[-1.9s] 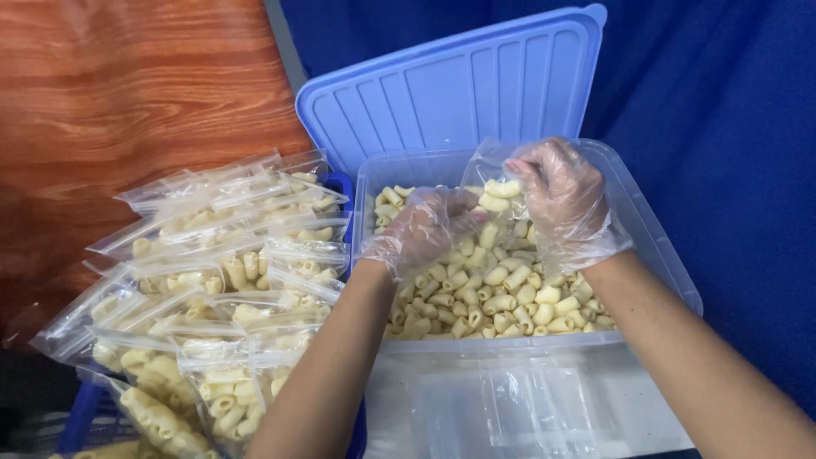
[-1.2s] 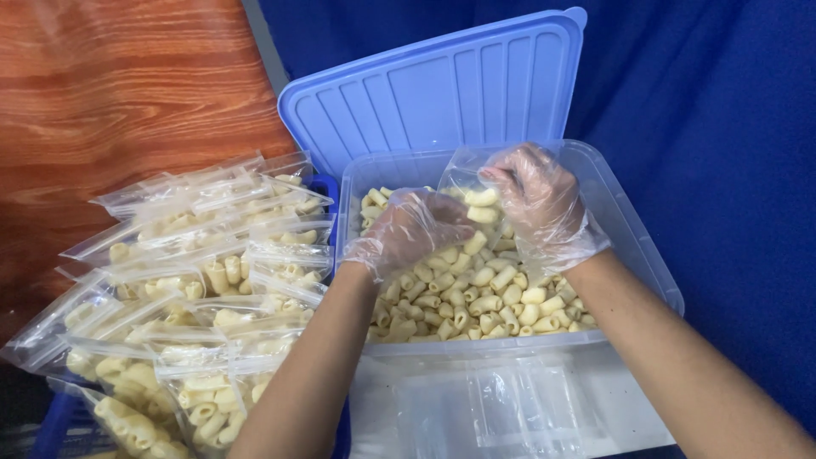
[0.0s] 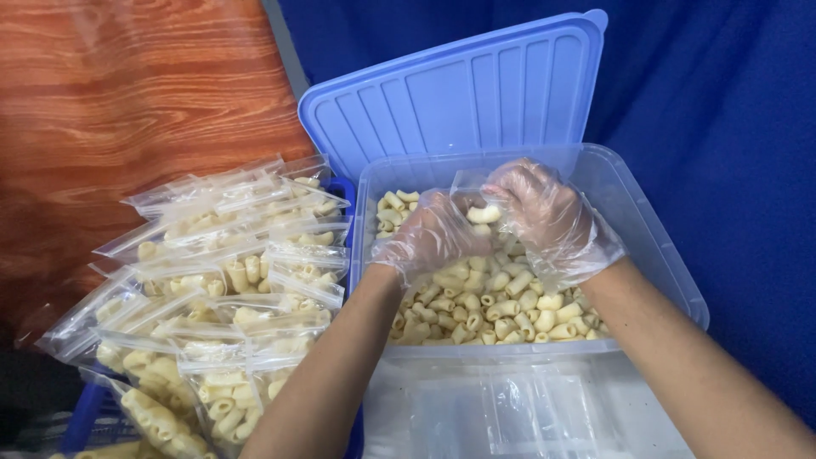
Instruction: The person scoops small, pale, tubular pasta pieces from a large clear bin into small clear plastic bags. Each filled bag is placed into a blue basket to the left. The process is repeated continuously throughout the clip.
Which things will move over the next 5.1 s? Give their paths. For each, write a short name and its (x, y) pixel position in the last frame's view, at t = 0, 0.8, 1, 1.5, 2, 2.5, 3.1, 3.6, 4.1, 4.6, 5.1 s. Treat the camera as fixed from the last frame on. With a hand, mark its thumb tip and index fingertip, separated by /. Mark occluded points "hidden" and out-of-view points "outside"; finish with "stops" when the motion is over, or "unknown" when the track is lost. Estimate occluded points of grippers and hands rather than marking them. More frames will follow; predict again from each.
left hand: (502, 251)/(488, 218) (496, 230)/(481, 216) (490, 231)/(474, 216) (487, 236)/(491, 200) (484, 235)/(490, 211) (489, 246)/(485, 223) (493, 240)/(477, 225) (495, 236)/(473, 225) (486, 227)/(478, 228) (479, 224)/(482, 223) (484, 222)/(494, 222)
right hand: (482, 186)/(493, 188) (493, 186)/(506, 190) (502, 179)/(513, 187) (512, 167)/(526, 173) (509, 162)/(526, 170) (497, 175)/(516, 184) (494, 181)/(511, 186) (492, 183)/(506, 186) (490, 183)/(507, 186) (497, 180)/(514, 185) (507, 177)/(521, 183)

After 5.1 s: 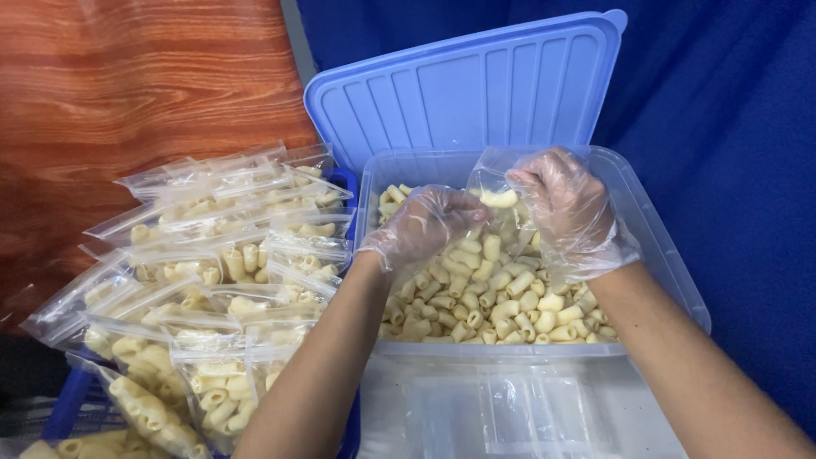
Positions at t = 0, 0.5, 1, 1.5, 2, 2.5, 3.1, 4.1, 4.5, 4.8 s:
small clear zip bag of pasta: (487, 219) (494, 219) (481, 223) (477, 219) (484, 225) (489, 221) (489, 226) (488, 203) stops
left hand: (488, 220)/(498, 219) (502, 234)/(491, 219) (493, 229)/(483, 234) (499, 218)/(498, 214) (486, 208)/(490, 225) (487, 203)/(487, 223) (489, 201)/(494, 224) (527, 216)/(495, 147) (523, 222)/(496, 154) (512, 223)/(489, 152)
right hand: (512, 175)/(526, 182) (513, 169)/(528, 177) (504, 175)/(518, 184) (502, 204)/(505, 203) (483, 214)/(502, 217) (504, 210)/(485, 190) (504, 231)/(502, 226) (561, 141)/(546, 139) (504, 270)/(504, 230) (504, 272)/(502, 236)

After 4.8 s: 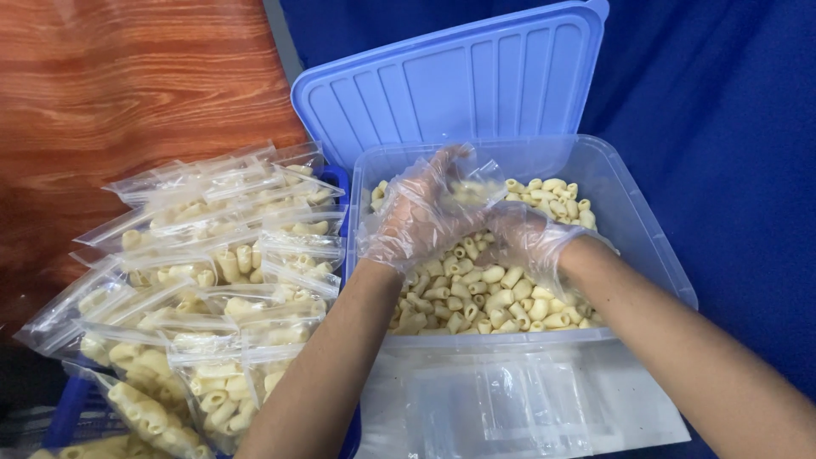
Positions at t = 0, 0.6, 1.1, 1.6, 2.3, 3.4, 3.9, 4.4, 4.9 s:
small clear zip bag of pasta: (465, 199) (474, 203) (481, 208) (481, 208) (481, 198) (474, 213) (475, 216) (475, 202) (473, 199)
pinch of pale pasta tubes: hidden (535, 150) (501, 185) (493, 209) hidden hidden hidden hidden hidden
left hand: (492, 217)/(467, 145) (512, 218)/(480, 162) (502, 239)/(484, 178) (507, 232)/(473, 170) (481, 150)/(470, 162) (472, 165)/(484, 179) (472, 175)/(486, 193) (457, 167)/(468, 177) (452, 164)/(464, 176)
right hand: (489, 265)/(488, 229) (518, 160)/(550, 127) (499, 190)/(512, 169) (502, 188)/(497, 177) (521, 178)/(512, 154) (502, 216)/(492, 169) (494, 202)/(488, 183) (531, 134)/(540, 140) (506, 179)/(513, 170)

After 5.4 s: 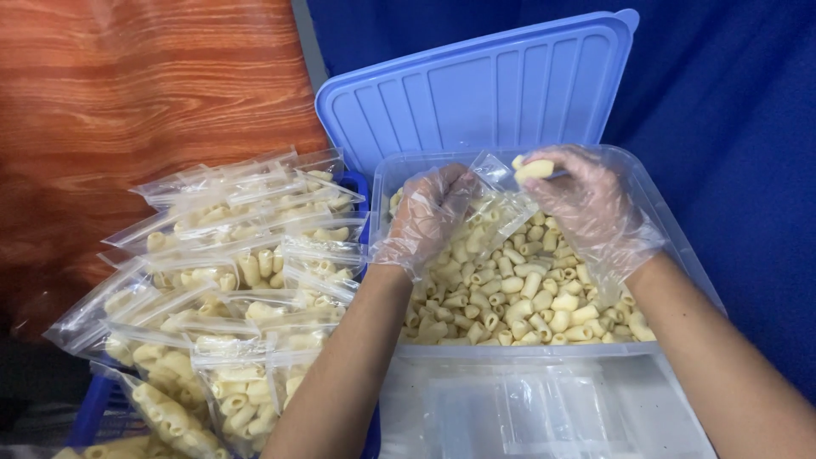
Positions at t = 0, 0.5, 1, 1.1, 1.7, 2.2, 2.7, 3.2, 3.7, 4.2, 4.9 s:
pinch of pale pasta tubes: (532, 168) (515, 182) hidden hidden hidden hidden hidden hidden hidden hidden hidden
pale pasta tube: hidden hidden hidden hidden hidden hidden (540, 172) (513, 204) hidden hidden hidden
left hand: (470, 176)/(478, 194) (473, 178)/(484, 196) (476, 184)/(488, 199) (481, 183)/(495, 205) (476, 176)/(487, 196) (476, 179)/(487, 198) (479, 181)/(487, 198) (476, 180)/(485, 199) (485, 175)/(498, 195) (484, 178)/(494, 194) (478, 178)/(488, 196)
right hand: (512, 186)/(520, 172) (532, 186)/(541, 166) (515, 188)/(499, 203) (513, 211)/(513, 196) (547, 149)/(535, 163) (495, 242)/(499, 208) (510, 184)/(535, 164) (535, 169)/(541, 166) (528, 188)/(520, 196) (516, 214)/(519, 198) (512, 224)/(507, 203)

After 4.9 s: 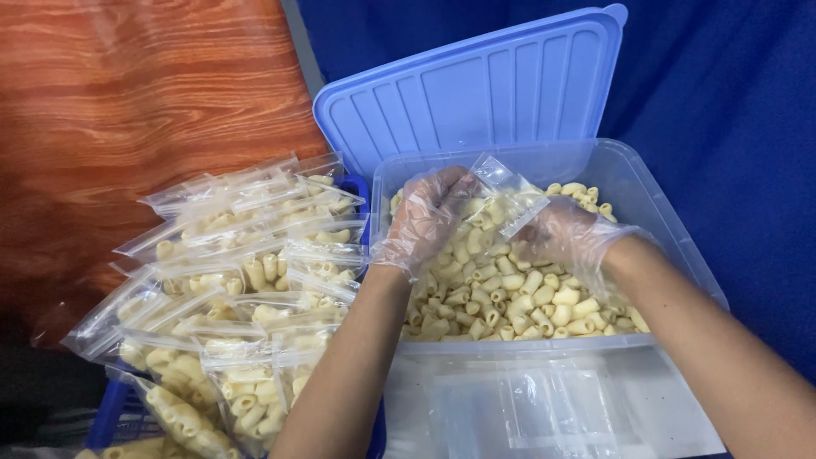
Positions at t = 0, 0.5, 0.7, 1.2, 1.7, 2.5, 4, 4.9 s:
pale pasta tube: hidden (534, 163) (515, 184) (505, 195) (519, 197) hidden hidden hidden
left hand: (469, 178)/(479, 196) (470, 181)/(482, 196) (467, 183)/(480, 193) (464, 183)/(476, 190) (475, 188)/(486, 186) (484, 191)/(499, 195) (470, 176)/(484, 180) (486, 199)/(487, 195)
right hand: (506, 223)/(501, 202) (531, 167)/(548, 151) (519, 193)/(528, 174) (510, 197)/(521, 171) (521, 196)/(530, 176) (539, 227)/(527, 207) (511, 208)/(518, 188) (503, 203)/(513, 170)

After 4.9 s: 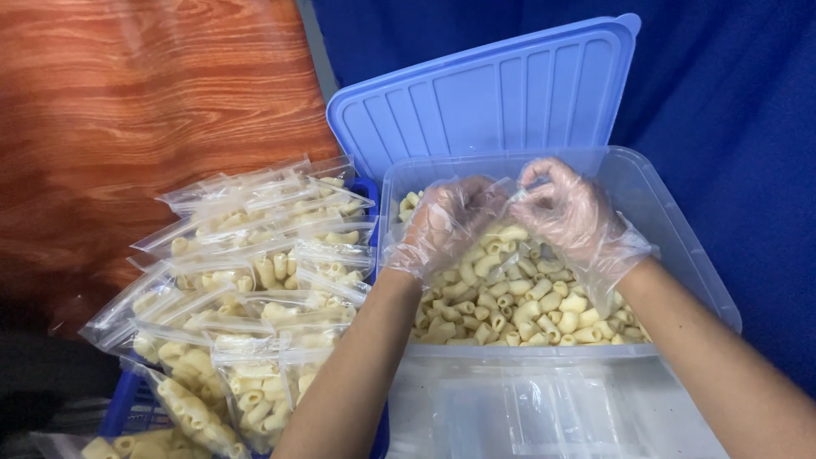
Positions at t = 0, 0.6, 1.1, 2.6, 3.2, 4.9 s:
small clear zip bag of pasta: (495, 232) (493, 233) (482, 222) (473, 241) (479, 240) (474, 245)
left hand: (495, 207)/(496, 202) (497, 202)/(502, 207) (473, 178)/(471, 193) (516, 232)/(499, 223) (503, 211)/(508, 204) (497, 209)/(491, 206)
right hand: (512, 211)/(522, 179) (501, 209)/(497, 201) (513, 215)/(510, 208) (504, 216)/(504, 212) (512, 209)/(507, 214) (499, 217)/(495, 216)

